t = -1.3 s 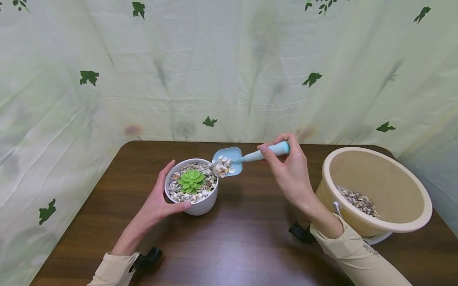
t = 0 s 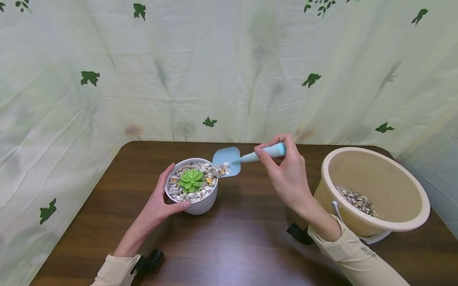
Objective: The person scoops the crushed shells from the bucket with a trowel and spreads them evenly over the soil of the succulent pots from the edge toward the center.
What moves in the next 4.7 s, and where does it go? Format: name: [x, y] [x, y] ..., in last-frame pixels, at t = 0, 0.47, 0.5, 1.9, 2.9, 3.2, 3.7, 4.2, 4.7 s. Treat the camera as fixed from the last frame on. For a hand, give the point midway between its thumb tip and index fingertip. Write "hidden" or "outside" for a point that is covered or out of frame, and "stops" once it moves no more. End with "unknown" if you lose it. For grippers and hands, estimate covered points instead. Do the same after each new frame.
light blue trowel: [245, 158] [245, 159] [245, 160] [243, 163] [241, 164] [241, 164] [239, 165] [239, 165] [235, 167]
right hand: [256, 149] [257, 150] [257, 151] [249, 158] [249, 161] [248, 162] [246, 165] [245, 166] [239, 173]

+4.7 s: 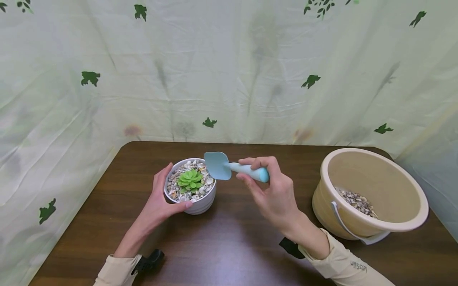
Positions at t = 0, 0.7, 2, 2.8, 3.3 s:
light blue trowel: [235, 167] [252, 153] [396, 132] [364, 189] [355, 189]
right hand: [239, 173] [271, 152] [434, 109] [357, 163] [348, 163]

